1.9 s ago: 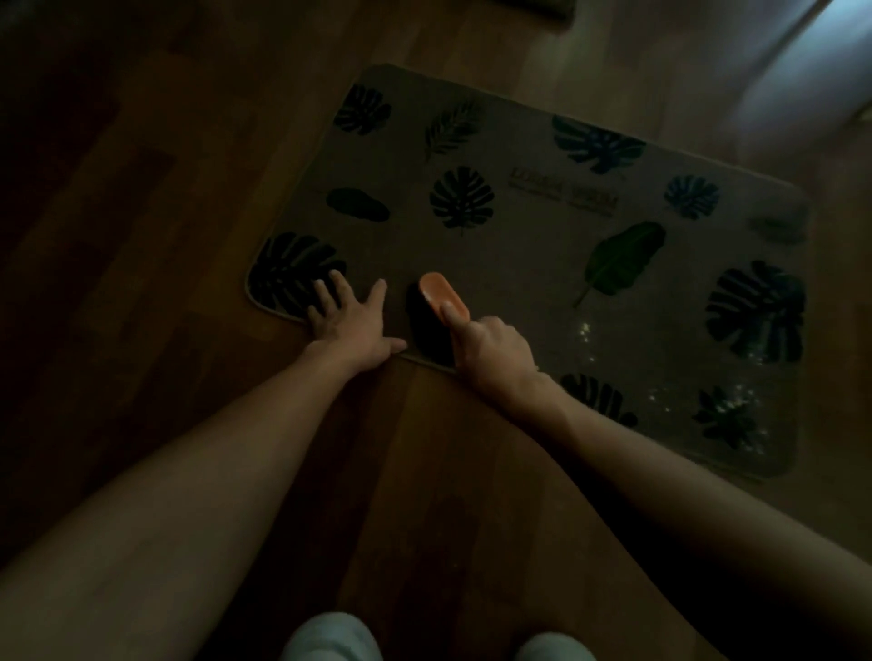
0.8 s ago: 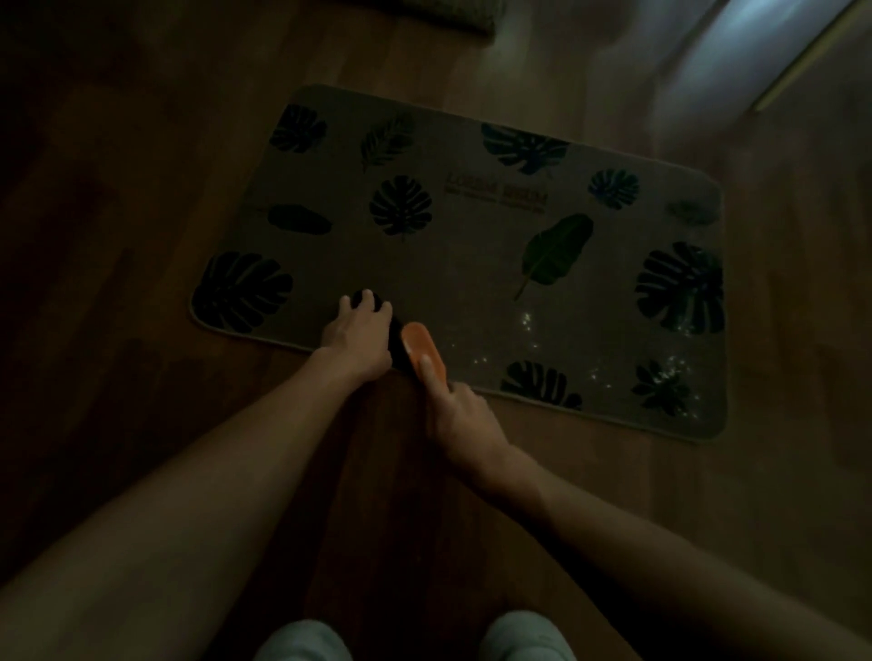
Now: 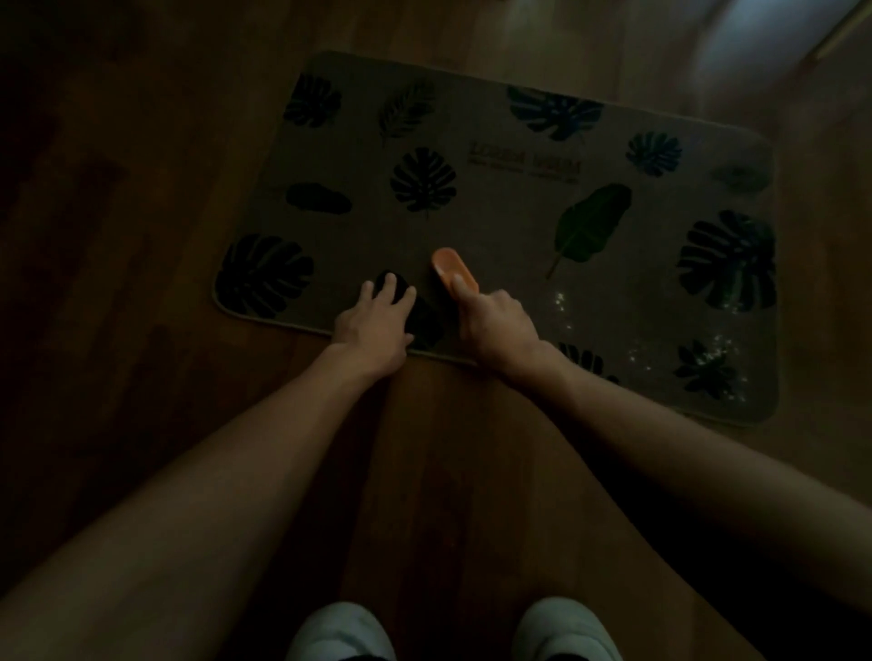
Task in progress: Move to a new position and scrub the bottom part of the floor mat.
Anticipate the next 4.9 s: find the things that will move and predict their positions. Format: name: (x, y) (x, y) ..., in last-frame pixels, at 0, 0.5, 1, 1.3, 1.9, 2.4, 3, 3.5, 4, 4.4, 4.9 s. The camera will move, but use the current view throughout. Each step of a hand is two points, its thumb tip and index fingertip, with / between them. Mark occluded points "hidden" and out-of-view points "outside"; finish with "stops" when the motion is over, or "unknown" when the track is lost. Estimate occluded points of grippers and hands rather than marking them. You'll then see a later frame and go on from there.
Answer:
orange scrub brush: (455, 273) (474, 358) (444, 287) (501, 337) (514, 289) (549, 368) (551, 293) (575, 337) (576, 278) (569, 345) (550, 253)
left hand: (408, 333)/(410, 283) (404, 334)/(407, 284) (405, 336)/(409, 285) (426, 337)/(404, 287) (476, 364)/(474, 306) (477, 363)/(502, 303) (511, 359)/(504, 300) (513, 354)/(522, 274) (511, 355)/(522, 274) (511, 356)/(521, 273) (508, 350)/(505, 260)
right hand: (460, 311)/(453, 266) (491, 410)/(475, 352) (454, 326)/(442, 278) (523, 375)/(505, 325) (518, 329)/(516, 277) (563, 411)/(552, 356) (541, 339)/(551, 282) (577, 380)/(578, 328) (562, 316)/(573, 270) (576, 387)/(572, 333) (548, 288)/(550, 242)

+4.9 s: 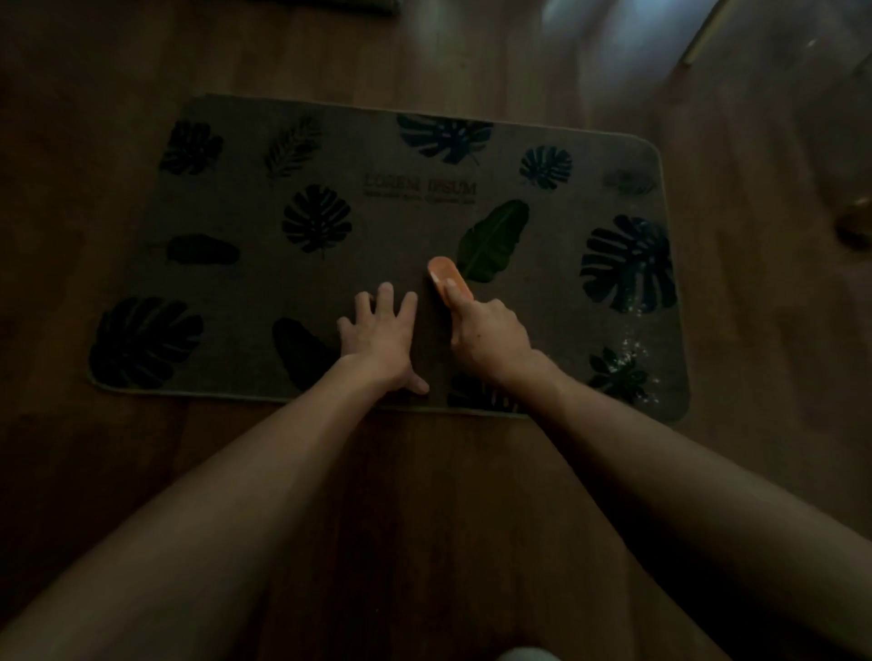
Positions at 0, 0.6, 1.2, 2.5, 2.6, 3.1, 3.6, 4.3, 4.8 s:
orange scrub brush: (448, 281) (480, 382) (473, 290) (535, 338) (547, 369) (570, 379) (566, 392) (575, 359) (627, 386)
left hand: (421, 386)/(409, 291) (427, 390)/(429, 303) (424, 391)/(426, 305) (490, 396)/(464, 320) (489, 397)/(476, 319) (518, 410)/(525, 334) (515, 408)/(526, 331) (513, 409)/(524, 330) (567, 426)/(580, 338)
right hand: (451, 317)/(447, 269) (495, 432)/(480, 369) (466, 342)/(475, 279) (521, 389)/(535, 324) (549, 421)/(547, 355) (566, 426)/(569, 364) (562, 443)/(564, 378) (566, 398)/(573, 343) (619, 421)/(628, 369)

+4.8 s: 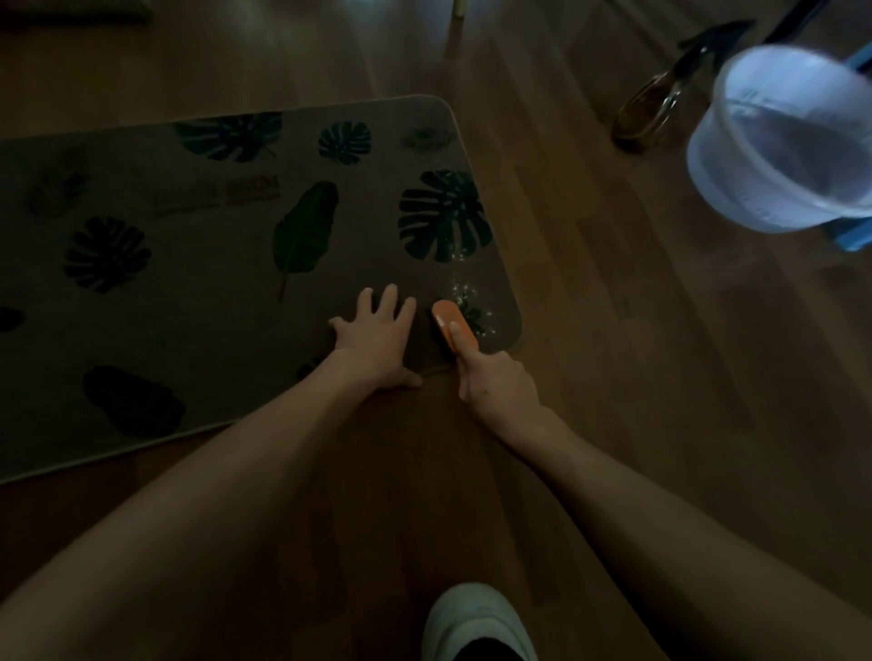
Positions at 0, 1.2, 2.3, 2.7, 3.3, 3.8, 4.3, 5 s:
orange scrub brush: (455, 327) (474, 334) (416, 345) (514, 317) (457, 317) (372, 332) (371, 342) (507, 317)
left hand: (417, 381)/(410, 296) (417, 381)/(411, 296) (415, 377)/(385, 299) (395, 380)/(384, 298) (343, 387)/(320, 305) (331, 392)/(297, 308) (331, 395)/(296, 310) (318, 396)/(294, 312)
right hand: (456, 361)/(453, 312) (477, 372)/(472, 321) (419, 389)/(411, 331) (513, 346)/(514, 301) (456, 349)/(460, 304) (383, 368)/(372, 316) (374, 382)/(365, 329) (509, 348)/(508, 302)

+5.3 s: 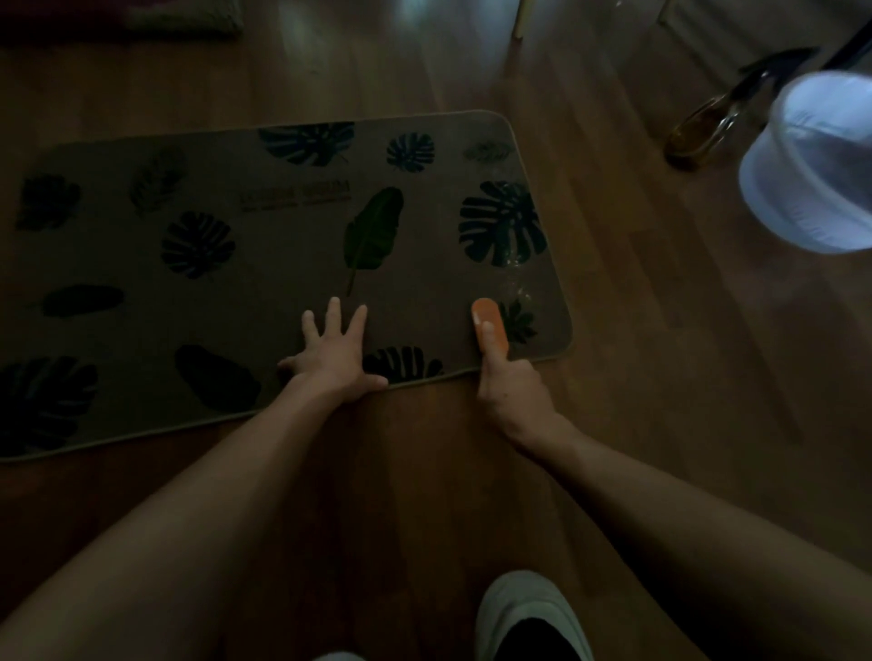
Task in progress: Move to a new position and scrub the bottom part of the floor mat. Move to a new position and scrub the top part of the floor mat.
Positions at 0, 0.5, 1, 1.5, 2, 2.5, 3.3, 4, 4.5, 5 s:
orange scrub brush: (489, 326) (487, 272) hidden hidden hidden (553, 235) (517, 276) (525, 281) (513, 287) (545, 237)
left hand: (385, 385)/(364, 306) (415, 293)/(391, 246) unknown
right hand: (488, 366)/(489, 314) (491, 294)/(494, 248) unknown

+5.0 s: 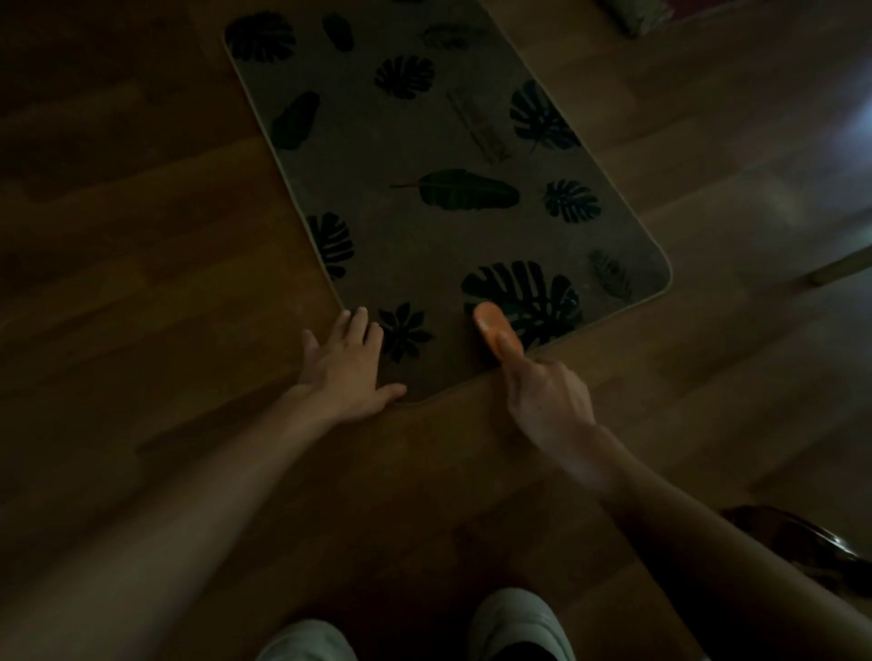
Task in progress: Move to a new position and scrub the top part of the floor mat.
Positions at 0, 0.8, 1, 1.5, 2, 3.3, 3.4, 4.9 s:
orange scrub brush: (497, 331) (482, 324) (450, 353) (480, 336) (532, 322) (492, 343) (493, 337) (553, 321)
left hand: (406, 383)/(375, 319) (438, 376)/(430, 292) (438, 375)/(429, 292) (443, 380)/(427, 299) (434, 390)/(415, 305) (427, 389)/(410, 307) (427, 389)/(418, 308) (520, 348)/(504, 284)
right hand: (506, 365)/(501, 320) (486, 366)/(486, 312) (464, 393)/(452, 341) (490, 378)/(484, 326) (537, 348)/(535, 311) (504, 377)/(501, 332) (505, 368)/(500, 324) (560, 354)/(556, 314)

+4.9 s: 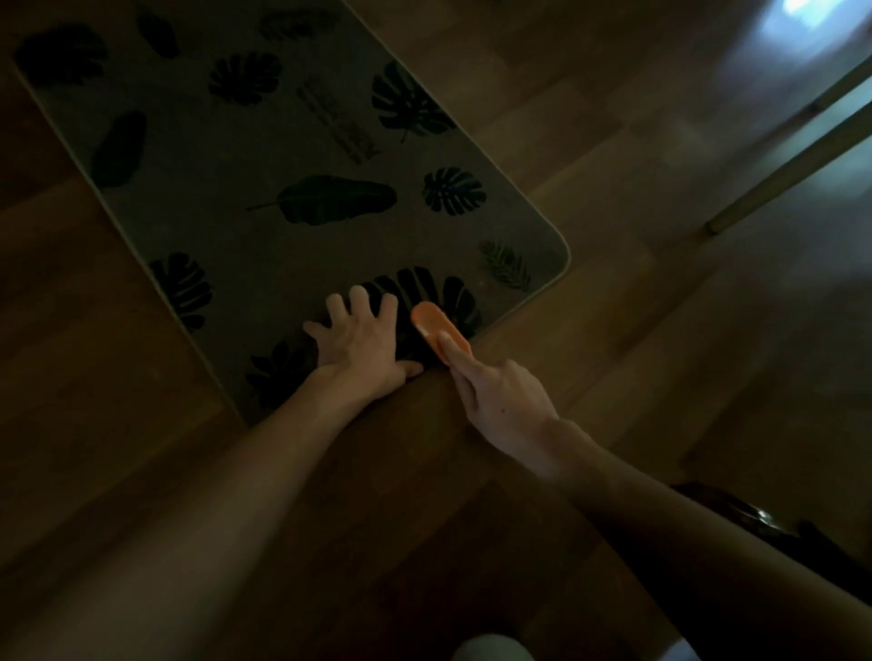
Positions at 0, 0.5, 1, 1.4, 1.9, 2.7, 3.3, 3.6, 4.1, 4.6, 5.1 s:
orange scrub brush: (441, 333) (487, 285) (548, 241) (465, 307) (528, 253) (429, 299) (442, 314) (448, 322) (501, 288) (392, 363) (336, 395)
left hand: (419, 366)/(390, 298) (420, 364)/(400, 287) (420, 363)/(402, 289) (419, 362)/(399, 286) (418, 358)/(395, 287) (373, 406)/(350, 323) (369, 408)/(350, 319) (370, 409)/(350, 313) (368, 406)/(348, 316) (330, 431)/(303, 347) (294, 445)/(255, 360)
right hand: (455, 368)/(445, 324) (494, 321)/(488, 278) (564, 269)/(553, 229) (483, 341)/(469, 301) (527, 282)/(525, 247) (449, 344)/(427, 289) (455, 351)/(435, 301) (470, 350)/(457, 304) (503, 326)/(505, 279) (413, 399)/(398, 342) (357, 445)/(336, 378)

